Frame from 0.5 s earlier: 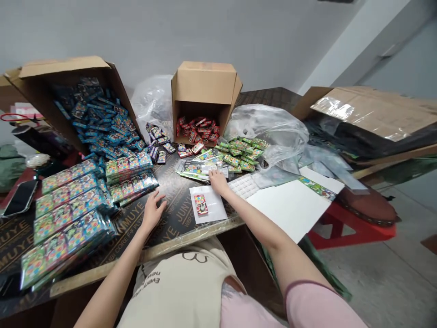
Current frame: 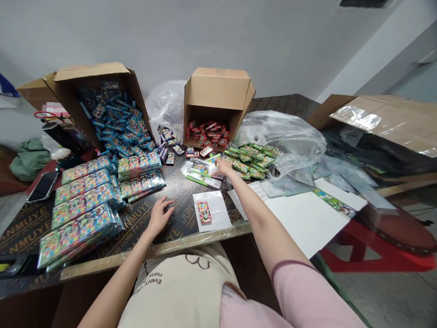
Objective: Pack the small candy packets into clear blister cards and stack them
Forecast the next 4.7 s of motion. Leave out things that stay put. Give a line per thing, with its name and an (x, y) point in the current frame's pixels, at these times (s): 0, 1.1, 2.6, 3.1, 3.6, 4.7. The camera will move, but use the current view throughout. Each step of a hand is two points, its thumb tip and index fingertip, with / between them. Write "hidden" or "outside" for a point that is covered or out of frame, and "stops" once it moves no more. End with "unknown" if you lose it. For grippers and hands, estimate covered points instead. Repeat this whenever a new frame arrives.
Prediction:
clear packaging sleeve with green header: (214, 168) (178, 219) (180, 203) (177, 216) (176, 220) (172, 213)
left hand: (173, 207)/(174, 202) (173, 218)/(183, 204) (176, 218)/(177, 208) (166, 195)/(171, 196) (170, 211)/(170, 209) (150, 202)/(151, 201)
right hand: (212, 176)/(216, 164) (177, 202)/(182, 192) (180, 207)/(182, 195) (182, 191)/(178, 198) (180, 210)/(179, 206) (181, 211)/(180, 205)

